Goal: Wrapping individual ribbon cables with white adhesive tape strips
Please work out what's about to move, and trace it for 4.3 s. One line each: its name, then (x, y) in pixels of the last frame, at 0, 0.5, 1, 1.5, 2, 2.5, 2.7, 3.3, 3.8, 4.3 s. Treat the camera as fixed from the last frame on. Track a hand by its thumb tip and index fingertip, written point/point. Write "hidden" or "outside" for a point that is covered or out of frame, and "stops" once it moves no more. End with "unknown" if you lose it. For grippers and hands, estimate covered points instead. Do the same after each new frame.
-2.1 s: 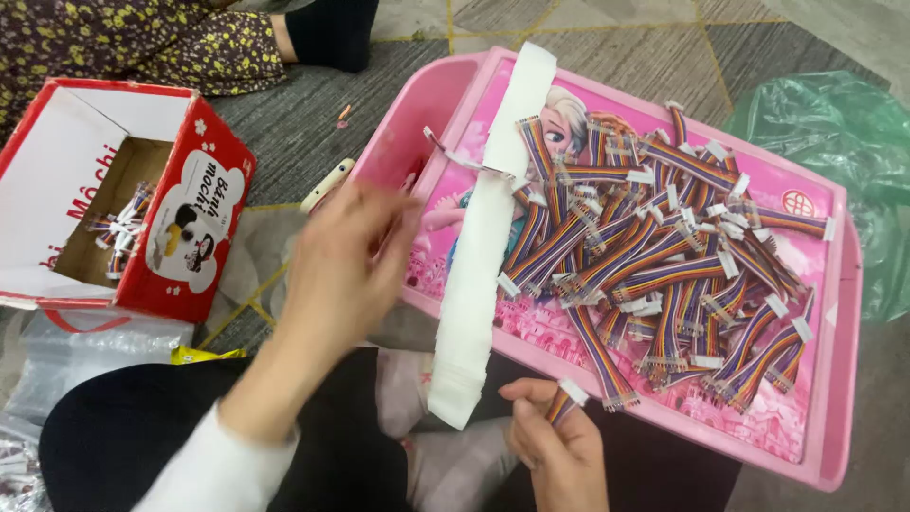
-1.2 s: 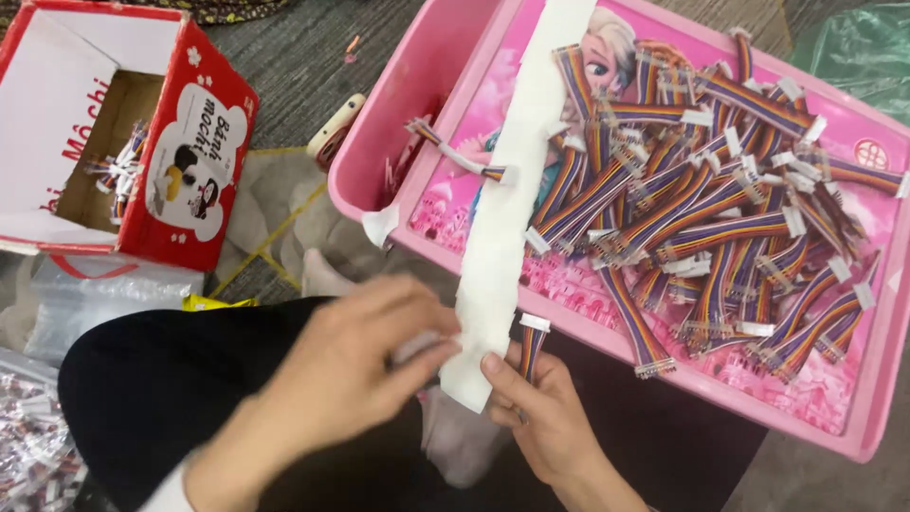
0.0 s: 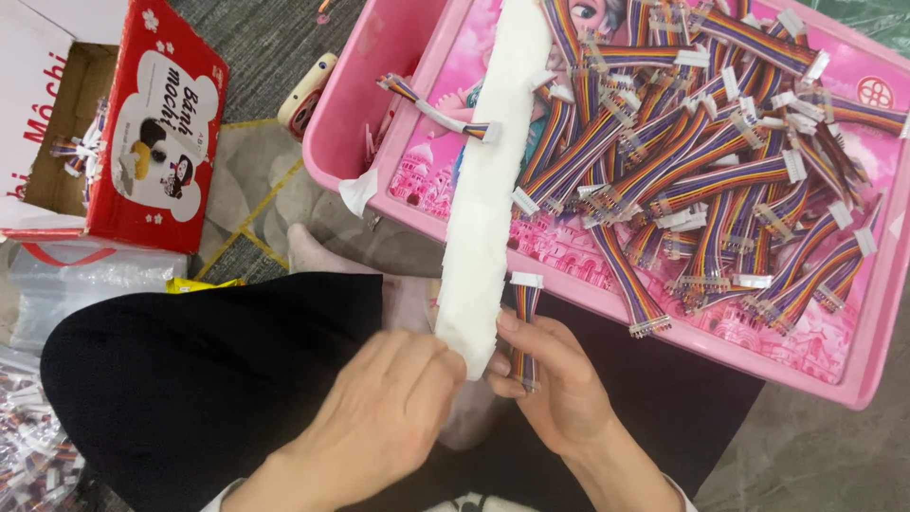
rainbow ribbon cable: (526, 331) (547, 359) (535, 396) (544, 374) (502, 402) (471, 390) (470, 400) (464, 376) (459, 367) (482, 365)
small white tape piece: hidden hidden (448, 414) (452, 393) (449, 276) (449, 281) (452, 302) (454, 391) (446, 376) (482, 365)
left hand: (453, 391)/(463, 372) (448, 492)/(433, 488) (450, 427)/(436, 381) (449, 419)/(411, 282) (460, 370)/(447, 279) (456, 401)/(463, 299) (459, 405)/(455, 310) (470, 392)/(469, 403) (463, 382)/(459, 392) (434, 343)/(454, 330)
right hand: (507, 325)/(485, 333) (536, 352)/(498, 322) (486, 413)/(475, 398) (495, 387)/(487, 377) (493, 388)/(462, 398) (492, 393)/(462, 412) (481, 417)/(456, 418) (486, 395)/(472, 365) (493, 401)/(471, 370) (509, 396)/(509, 377)

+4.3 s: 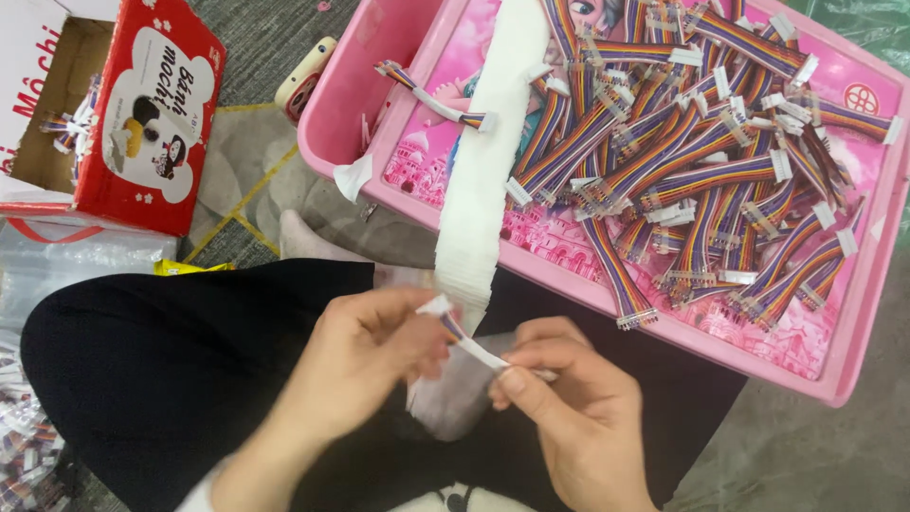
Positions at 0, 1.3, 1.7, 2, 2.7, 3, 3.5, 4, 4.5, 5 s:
rainbow ribbon cable: (483, 354) (465, 406) (465, 404) (469, 405) (419, 170) (430, 148) (432, 137) stops
rainbow ribbon cable: (614, 272) (614, 272) (614, 272) (614, 272) (614, 272) (630, 284) (508, 349) (450, 399) (492, 321) (512, 309)
small white tape piece: (483, 354) (462, 406) (463, 404) (469, 405) (419, 170) (430, 148) (432, 134) stops
left hand: (434, 332)/(454, 320) (455, 424)/(452, 403) (438, 405)/(447, 397) (459, 409)/(459, 392) (431, 168)/(392, 219) (421, 107)/(388, 151) (488, 328)/(512, 282) (450, 413)/(459, 408) (436, 323)/(435, 305) (474, 466)/(477, 457)
right hand: (509, 385)/(509, 367) (487, 422)/(485, 411) (480, 423)/(475, 402) (483, 422)/(478, 402) (586, 317)/(613, 283) (642, 312)/(647, 288) (521, 380)/(487, 374) (468, 422)/(452, 437) (502, 331)/(489, 336) (523, 321)/(510, 323)

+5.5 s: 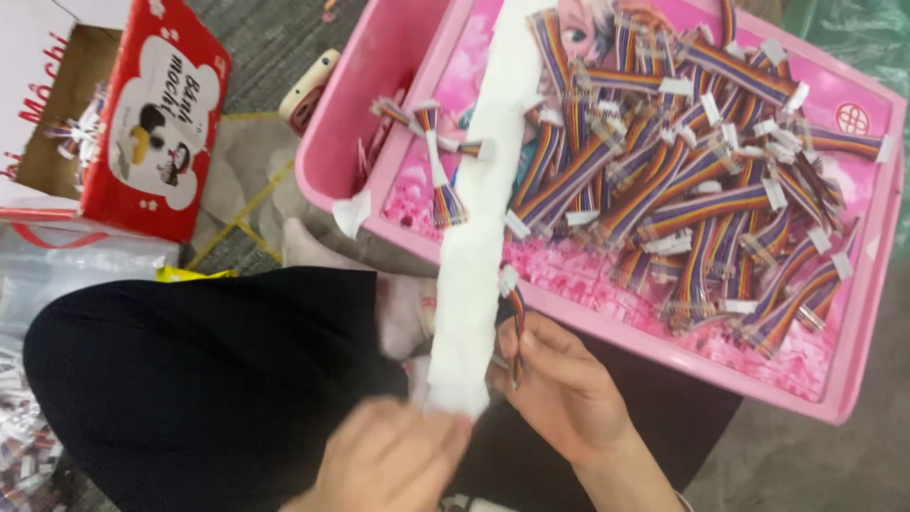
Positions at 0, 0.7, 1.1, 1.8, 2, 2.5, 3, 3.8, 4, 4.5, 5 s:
rainbow ribbon cable: (518, 324) (509, 398) (524, 349) (475, 362) (465, 357) (456, 401) (484, 414) (467, 405) (471, 415) (398, 224) (427, 191)
long white tape strip: (486, 188) (488, 165) stops
small white tape piece: (455, 398) (446, 420) (465, 393) (459, 378) (454, 376) (459, 372) (480, 414) (464, 406) (471, 416) (397, 225) (427, 191)
left hand: (451, 451)/(470, 421) (455, 432)/(450, 399) (450, 409)/(456, 400) (474, 383)/(462, 391) (475, 376)/(466, 374) (439, 431)/(462, 403) (471, 444)/(458, 429) (462, 416)/(461, 393) (470, 420)/(454, 407) (412, 211)/(378, 257) (425, 168)/(419, 144)
right hand: (529, 339)/(511, 340) (520, 415)/(502, 433) (534, 368)/(504, 367) (497, 420)/(473, 371) (499, 393)/(495, 366) (482, 422)/(479, 411) (503, 427)/(491, 414) (489, 419)/(483, 397) (477, 428)/(478, 399) (622, 265)/(634, 243) (706, 195)/(783, 138)

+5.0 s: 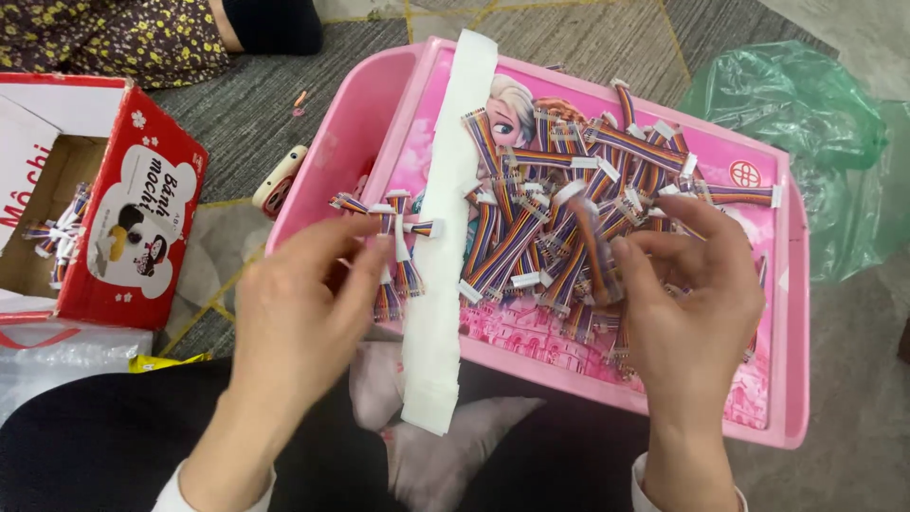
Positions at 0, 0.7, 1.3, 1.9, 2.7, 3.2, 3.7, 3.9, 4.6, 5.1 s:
rainbow ribbon cable: hidden (518, 303) (475, 372) (447, 424) (452, 388) (452, 388) (455, 391) (455, 385) (513, 392) (488, 413)
rainbow ribbon cable: (594, 242) (558, 266) stops
long white tape strip: (445, 232) (445, 232) (445, 232) (445, 232) (437, 244) (438, 247) (438, 251) (437, 248) (438, 237) (438, 237)
small white tape piece: hidden hidden hidden hidden hidden hidden hidden hidden (421, 470) (428, 445)
left hand: (378, 249)/(374, 228) (467, 335)/(454, 278) (464, 343)/(472, 305) (435, 453)/(457, 432) (402, 398)/(407, 382) (404, 390)/(406, 377) (410, 394)/(406, 375) (419, 416)/(421, 397) (413, 473)/(395, 444) (419, 461)/(435, 456)
right hand: (621, 254)/(671, 206) (532, 316)/(536, 305) (484, 383)/(486, 361) (457, 454)/(437, 491) (460, 409)/(447, 414) (458, 408)/(449, 414) (460, 411)/(452, 420) (461, 407)/(450, 411) (525, 405)/(496, 403) (498, 433)/(473, 423)

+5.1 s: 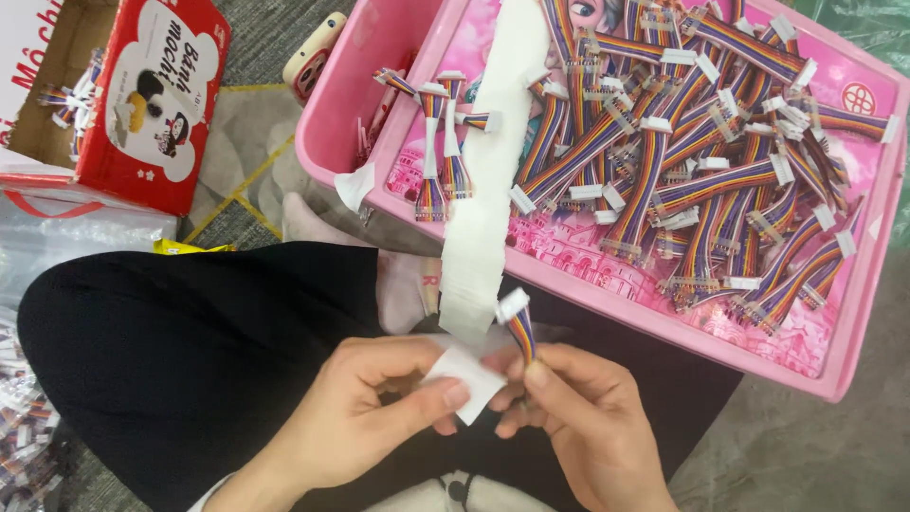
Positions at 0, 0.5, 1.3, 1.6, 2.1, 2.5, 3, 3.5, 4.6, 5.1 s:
rainbow ribbon cable: (528, 353) (482, 356) (474, 379) (470, 393) (486, 408) (479, 398) (480, 399) (465, 383) (402, 179) (402, 179)
rainbow ribbon cable: (570, 161) (570, 161) (570, 161) (570, 161) (570, 161) (570, 161) (570, 161) (570, 161) (525, 352) (476, 369)
small white tape piece: (465, 381) (475, 374) (469, 354) (469, 367) (484, 409) (478, 398) (479, 398) (472, 387) (402, 176) (402, 176)
left hand: (455, 397)/(471, 392) (490, 373)/(483, 385) (425, 378)/(468, 398) (451, 406)/(469, 396) (470, 441)/(462, 424) (470, 400)/(465, 394) (470, 409)/(470, 392) (487, 407)/(492, 392) (504, 307)/(540, 278) (461, 381)/(463, 381)
right hand: (538, 375)/(510, 361) (500, 393)/(481, 360) (502, 401)/(502, 381) (492, 415)/(495, 409) (508, 419)/(495, 409) (501, 417)/(493, 403) (502, 407)/(492, 397) (497, 410)/(492, 445) (535, 311)/(483, 321) (490, 392)/(450, 415)

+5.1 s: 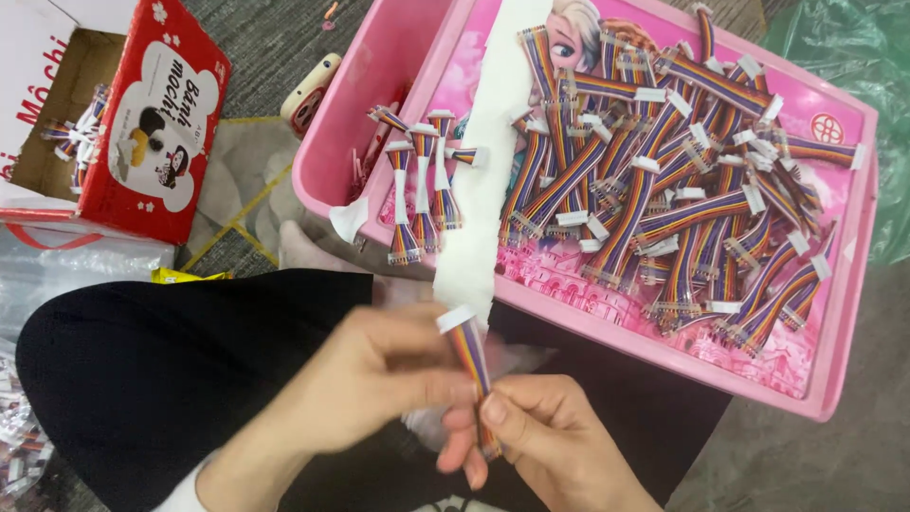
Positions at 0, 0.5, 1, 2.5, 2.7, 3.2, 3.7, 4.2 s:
rainbow ribbon cable: (476, 381) (492, 349) (481, 334) (520, 391) (531, 372) (517, 364) (476, 363) (473, 358)
small white tape piece: hidden hidden hidden (449, 412) (466, 411) (453, 383) (470, 382) (469, 377)
left hand: (462, 392)/(463, 392) (429, 352)/(434, 336) (438, 330)/(440, 314) (456, 422)/(450, 318) (458, 416)/(463, 397) (467, 408)/(453, 323) (483, 384)/(474, 389) (481, 370)/(472, 385)
right hand: (490, 404)/(451, 427) (497, 365)/(479, 372) (490, 353)/(476, 361) (535, 409)/(515, 423) (543, 387)/(524, 398) (533, 381)/(497, 372) (497, 392)/(477, 360) (490, 392)/(472, 361)

